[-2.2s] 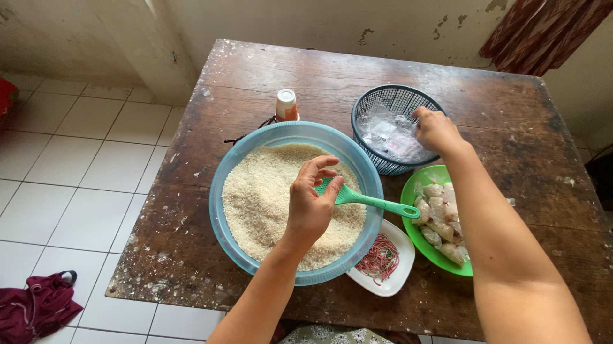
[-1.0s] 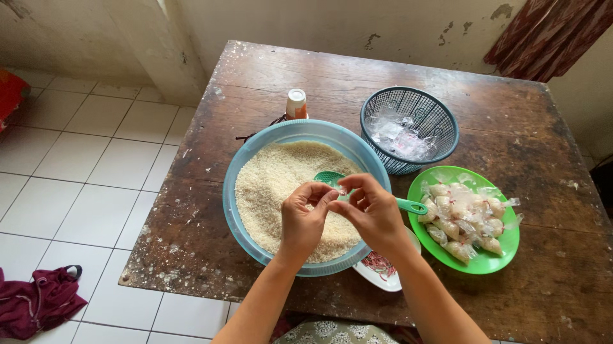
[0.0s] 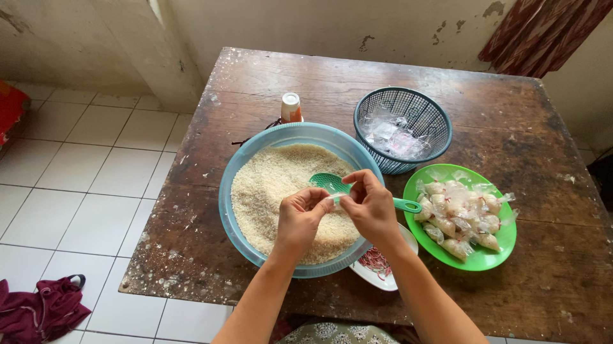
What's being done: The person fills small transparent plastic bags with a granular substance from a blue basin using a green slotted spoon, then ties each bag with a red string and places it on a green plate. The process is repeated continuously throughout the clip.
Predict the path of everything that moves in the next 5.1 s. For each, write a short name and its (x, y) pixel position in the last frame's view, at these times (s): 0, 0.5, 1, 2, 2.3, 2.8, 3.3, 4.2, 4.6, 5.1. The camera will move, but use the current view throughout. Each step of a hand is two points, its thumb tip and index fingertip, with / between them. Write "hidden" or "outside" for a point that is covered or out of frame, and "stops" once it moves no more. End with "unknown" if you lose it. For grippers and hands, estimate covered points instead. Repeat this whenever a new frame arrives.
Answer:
green plastic spoon: (343, 185) (343, 185) (343, 185) (354, 194) (365, 183) (366, 199) (366, 175) (357, 169) (353, 149) (315, 147)
small clear plastic bag: (336, 198) (327, 197) (325, 195) (300, 199) (298, 199) (299, 201) (305, 202) stops
left hand: (332, 201)/(333, 198) (328, 198)/(322, 190) (332, 215)/(310, 172) (310, 202)/(308, 189) (309, 201)/(308, 188) (310, 205)/(308, 190) (319, 209)/(316, 193) stops
right hand: (340, 198)/(345, 183) (332, 208)/(331, 200) (337, 205)/(325, 195) (365, 204)/(370, 194) (376, 193)/(375, 179) (375, 210)/(374, 199) (377, 189)/(375, 171) (370, 180)/(368, 162) (363, 153)/(361, 142) (323, 150)/(321, 140)

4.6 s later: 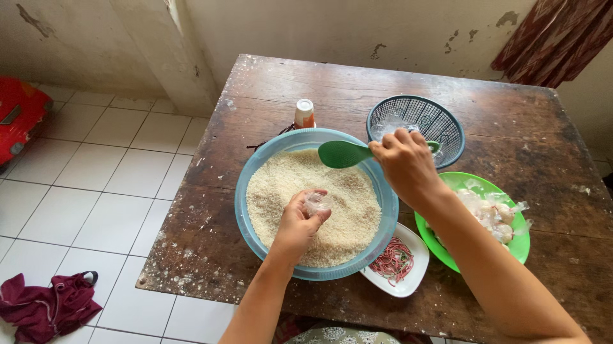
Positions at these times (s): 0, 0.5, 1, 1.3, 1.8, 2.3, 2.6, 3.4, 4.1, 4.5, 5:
green plastic spoon: (364, 153) (326, 150) (348, 174) (372, 178) (386, 154) (379, 153) (378, 152) (371, 155) (380, 192) (390, 186) (385, 157)
small clear plastic bag: (315, 203) (316, 203) (316, 203) (318, 201) (322, 187) stops
left hand: (331, 211)/(327, 193) (330, 212)/(326, 194) (330, 211)/(329, 195) (333, 210)/(330, 193) (337, 196)/(335, 180) (336, 193)/(335, 181) (335, 196)/(333, 179) (337, 200)/(330, 176) (324, 203)/(326, 175) (331, 202)/(326, 175) (332, 204)/(326, 176)
right hand: (374, 157)/(372, 146) (335, 153)/(332, 144) (358, 181)/(353, 171) (385, 188)/(378, 176) (399, 166)/(395, 149) (389, 162)/(386, 147) (387, 162)/(386, 146) (386, 161)/(381, 147) (393, 200)/(388, 187) (402, 195)/(396, 184) (395, 167)/(392, 154)

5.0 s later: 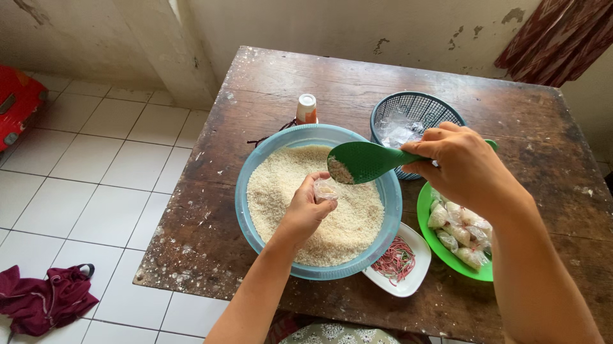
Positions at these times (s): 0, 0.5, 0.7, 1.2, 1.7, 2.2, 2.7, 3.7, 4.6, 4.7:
green plastic spoon: (393, 157) (385, 154) (381, 154) (385, 177) (384, 197) (396, 163) (389, 152) (359, 198) stops
left hand: (336, 203)/(329, 174) (336, 203)/(327, 174) (336, 205)/(329, 175) (333, 194)/(329, 172) (331, 191)/(328, 170) (339, 197)/(334, 177) (339, 198)/(336, 179) (333, 197)/(327, 173) (341, 201)/(333, 177) (341, 200)/(334, 176)
right hand: (402, 167)/(399, 153) (397, 167)/(392, 149) (394, 161)/(391, 147) (399, 187)/(397, 173) (395, 207)/(390, 194) (409, 173)/(406, 159) (400, 164)/(400, 146) (366, 205)/(370, 177) (343, 185)/(344, 157) (336, 198)/(333, 163)

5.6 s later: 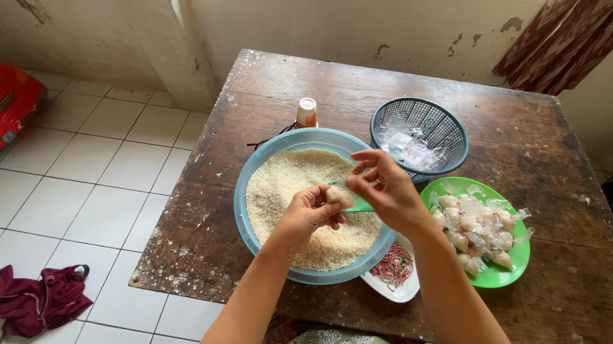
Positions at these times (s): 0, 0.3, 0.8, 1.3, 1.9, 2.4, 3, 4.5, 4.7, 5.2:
green plastic spoon: (364, 204) (364, 204) (364, 204) (364, 204) (364, 204) (364, 204) (364, 204) (366, 204) (373, 201) (379, 205)
small clear plastic bag: (340, 194) (341, 193) (341, 193) (341, 193) (342, 194) (347, 197) (335, 191) (325, 195) (323, 192) (320, 191)
left hand: (341, 202)/(342, 196) (340, 203)/(341, 196) (340, 203)/(341, 196) (338, 203)/(340, 195) (346, 210)/(339, 179) (352, 217)/(343, 176) (339, 208)/(332, 180) (340, 207)/(337, 195) (337, 204)/(334, 195) (334, 200)/(330, 193)
right hand: (352, 185)/(354, 166) (358, 179)/(360, 163) (367, 178)/(365, 170) (360, 187)/(364, 171) (355, 192)/(351, 183) (355, 194)/(349, 188) (346, 191)/(350, 170) (368, 224)/(376, 204) (381, 205)/(386, 199) (389, 213)/(377, 201)

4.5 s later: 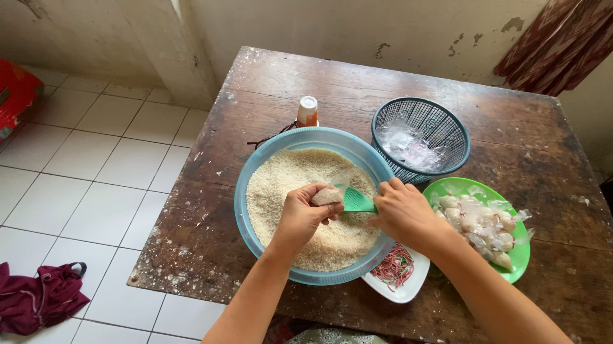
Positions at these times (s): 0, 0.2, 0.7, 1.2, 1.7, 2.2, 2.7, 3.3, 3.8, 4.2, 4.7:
green plastic spoon: (369, 204) (376, 200) (382, 205) (425, 155) (416, 136) (416, 129) (412, 130) (365, 206) (411, 218) stops
small clear plastic bag: (328, 194) (325, 191) (323, 190) (324, 190) (323, 190) (323, 190) (323, 189) (323, 188) (335, 198) (339, 201) (326, 195)
left hand: (343, 206)/(340, 194) (340, 203)/(337, 194) (337, 199)/(332, 192) (337, 202)/(332, 194) (336, 201)/(330, 192) (336, 202)/(330, 195) (335, 202)/(331, 194) (339, 201)/(335, 194) (352, 215)/(346, 191) (354, 211)/(349, 188) (341, 187)/(341, 183)
right hand: (371, 224)/(379, 203) (384, 205)/(389, 198) (392, 213)/(380, 201) (429, 170)/(420, 148) (427, 146)/(412, 130) (432, 137)/(419, 131) (458, 135)/(430, 110) (372, 216)/(371, 204) (344, 190)/(345, 187) (349, 197)/(344, 193) (331, 225)/(345, 174)

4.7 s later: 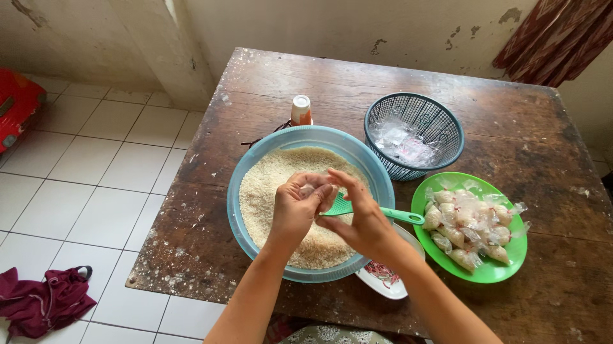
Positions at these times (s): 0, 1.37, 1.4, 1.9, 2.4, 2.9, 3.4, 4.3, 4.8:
small clear plastic bag: (315, 194) (345, 207) (343, 204) (346, 202) (347, 201) (355, 203) (345, 205) stops
left hand: (330, 186)/(330, 182) (327, 205)/(338, 199) (324, 203)/(336, 198) (326, 202)/(335, 195) (331, 200)/(336, 192) (337, 207)/(344, 200) (331, 209)/(333, 202) (330, 214)/(333, 206) (330, 215)/(334, 206)
right hand: (321, 223)/(332, 173) (354, 187)/(338, 193) (354, 186)/(336, 189) (345, 210)/(335, 196) (353, 202)/(351, 176) (360, 197)/(350, 207) (387, 224)/(390, 223) (393, 253)/(396, 254) (398, 249)/(393, 247)

